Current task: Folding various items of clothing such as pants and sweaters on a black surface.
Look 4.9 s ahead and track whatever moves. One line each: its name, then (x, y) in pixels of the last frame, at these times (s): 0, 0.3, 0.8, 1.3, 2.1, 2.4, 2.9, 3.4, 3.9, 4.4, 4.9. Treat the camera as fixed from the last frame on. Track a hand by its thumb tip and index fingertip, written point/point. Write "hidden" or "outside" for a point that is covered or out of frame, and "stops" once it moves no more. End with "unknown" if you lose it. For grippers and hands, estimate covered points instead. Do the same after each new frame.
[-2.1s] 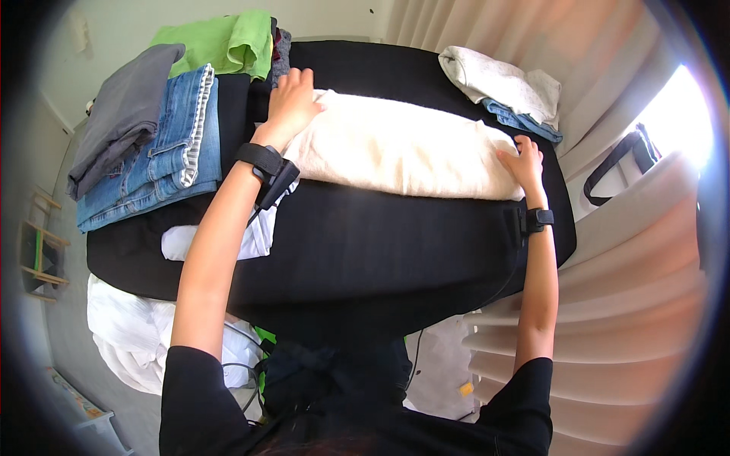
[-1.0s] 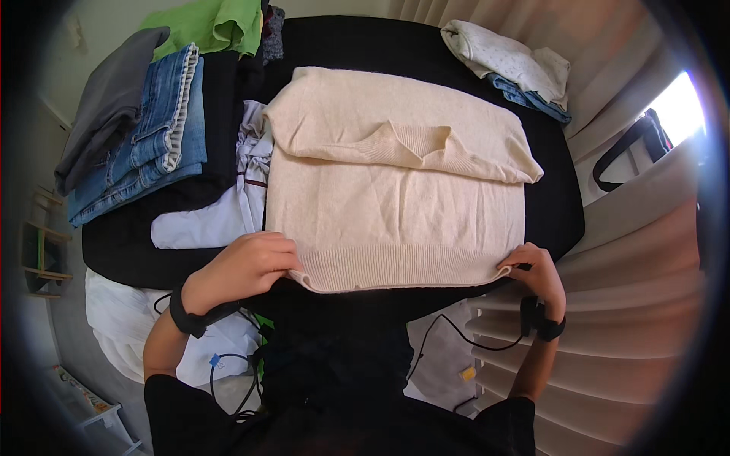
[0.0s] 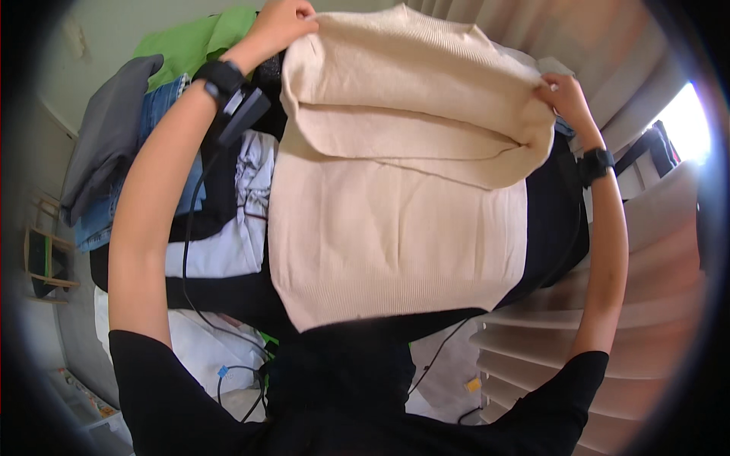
cream knit sweater: (401, 177) (400, 164) (399, 181) (391, 193) (384, 206) (380, 267) (388, 245) (385, 250) (382, 261) (384, 258) (392, 251)
left hand: (314, 26)/(314, 23) (327, 8)/(322, 5) (326, 33)/(318, 53) (335, 311)/(364, 269) (259, 302)/(297, 283) (283, 401)/(295, 387) (290, 400)/(298, 383) (290, 378)/(302, 364) (382, 318)/(399, 306) (362, 295)/(382, 288) (360, 296)/(380, 288)
right hand: (539, 90)/(540, 83) (508, 49)/(506, 41) (487, 56)/(498, 59) (443, 301)/(434, 250) (517, 310)/(505, 292) (528, 366)/(513, 355) (475, 374)/(454, 369) (434, 376)/(426, 364) (423, 342)/(418, 328) (548, 327)/(544, 317) (589, 253)/(599, 241)

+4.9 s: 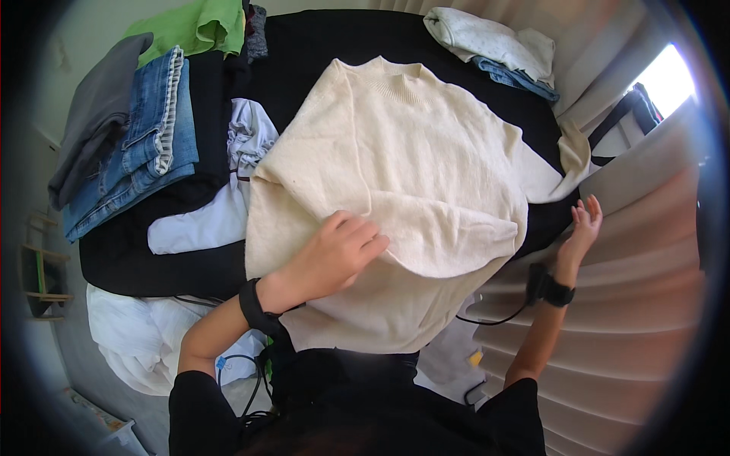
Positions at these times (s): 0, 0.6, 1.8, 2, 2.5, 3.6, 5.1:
cream knit sweater: (390, 203) (367, 200) (377, 205) (377, 211) (378, 217) (376, 205) (380, 204)
left hand: (359, 256)/(380, 245) (180, 106)/(179, 103) (314, 256)/(318, 199) (321, 246)/(327, 226) (316, 257)/(319, 249) (305, 220)/(299, 185) (315, 221)/(326, 194)
right hand: (582, 209)/(590, 198) (481, 215)/(483, 216) (462, 220)/(473, 178) (438, 245)/(440, 216) (453, 252)/(454, 247) (490, 210)/(503, 188) (500, 110)/(496, 112)

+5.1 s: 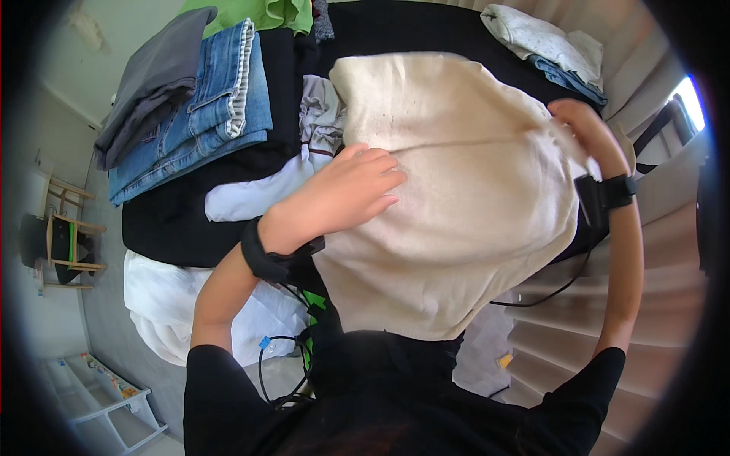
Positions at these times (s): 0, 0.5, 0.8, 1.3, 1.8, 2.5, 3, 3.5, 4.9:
cream knit sweater: (445, 188) (444, 190) (446, 189) (440, 188) (443, 189) (428, 191) (418, 186) (439, 205) (448, 192)
left hand: (386, 197)/(399, 172) (374, 77)/(368, 71) (337, 82)/(327, 75) (358, 145)/(382, 115) (332, 161)/(364, 127) (338, 157)/(345, 129) (335, 154)/(334, 125) (358, 140)/(350, 100) (424, 178)/(437, 129)
right hand: (557, 108)/(553, 110) (520, 156)/(523, 129) (571, 125)/(561, 123) (548, 144)/(549, 146) (552, 152)/(554, 152) (322, 83)/(339, 90) (377, 67)/(374, 56) (402, 158)/(414, 114) (663, 139)/(661, 126)

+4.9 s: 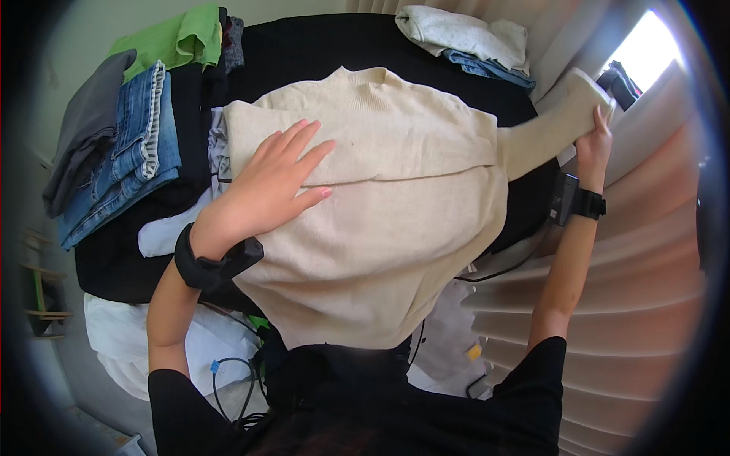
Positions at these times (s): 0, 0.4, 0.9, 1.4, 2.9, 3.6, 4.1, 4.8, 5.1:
cream knit sweater: (371, 199) (360, 205) (359, 207) (361, 202) (373, 169) (367, 97) (366, 130) (357, 187) (351, 187)
left hand: (322, 193)/(331, 142) (319, 193)/(339, 129) (292, 177)/(306, 146) (271, 161)/(287, 136) (228, 33)/(243, 27) outside (268, 10)/outside (255, 263)/(291, 238) (289, 276)/(310, 238)
right hand: (599, 109)/(596, 96) (371, 194)/(363, 151) (350, 187)/(340, 149) (479, 157)/(476, 133) (557, 81)/(545, 50) outside (498, 51)/(497, 32) (468, 267)/(450, 241) (446, 236)/(436, 204)

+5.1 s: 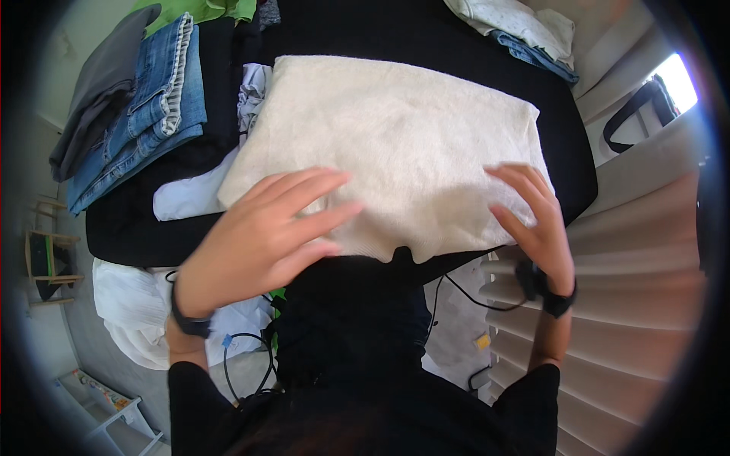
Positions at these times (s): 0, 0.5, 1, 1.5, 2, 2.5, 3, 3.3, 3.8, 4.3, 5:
cream knit sweater: (397, 154) (397, 154) (397, 154) (390, 159) (390, 155) (409, 61) (420, 158) (409, 174) (405, 170) (407, 164) (402, 164)
left hand: (325, 251)/(352, 210) (331, 169)/(328, 133) (380, 310)/(396, 307) (410, 280)/(418, 246) (415, 253)/(411, 227) outside (282, 43)/(298, 45) (325, 185)/(324, 132) (342, 238)/(378, 219) (351, 200)/(351, 167) (365, 206)/(382, 194)
right hand: (491, 222)/(485, 187) (493, 169)/(499, 144) (523, 147)/(512, 132) (447, 65)/(440, 58) (457, 49)/(460, 56) (626, 33)/(605, 12) (574, 90)/(558, 82) (519, 167)/(516, 160) (498, 195)/(529, 166) (444, 221)/(448, 189) (430, 205)/(433, 190)

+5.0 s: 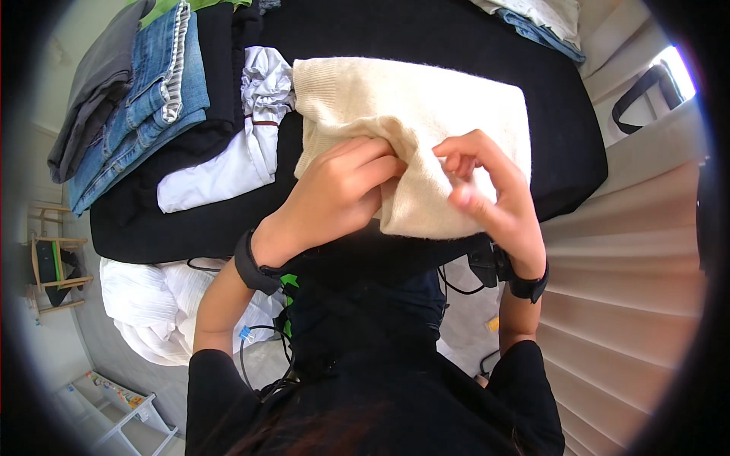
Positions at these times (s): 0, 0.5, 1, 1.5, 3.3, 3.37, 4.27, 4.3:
left hand: (379, 184)/(396, 171) (386, 112)/(400, 91) (346, 91)/(367, 66) (307, 175)/(331, 144) (404, 165)/(405, 121) (401, 166)/(403, 123) (360, 155)/(329, 114) (362, 158)/(332, 114)
right hand: (448, 181)/(449, 165) (450, 220)/(461, 187) (385, 233)/(377, 213) (454, 200)/(466, 180) (417, 174)/(422, 131) (421, 177)/(427, 134) (509, 177)/(516, 161) (513, 178)/(519, 160)

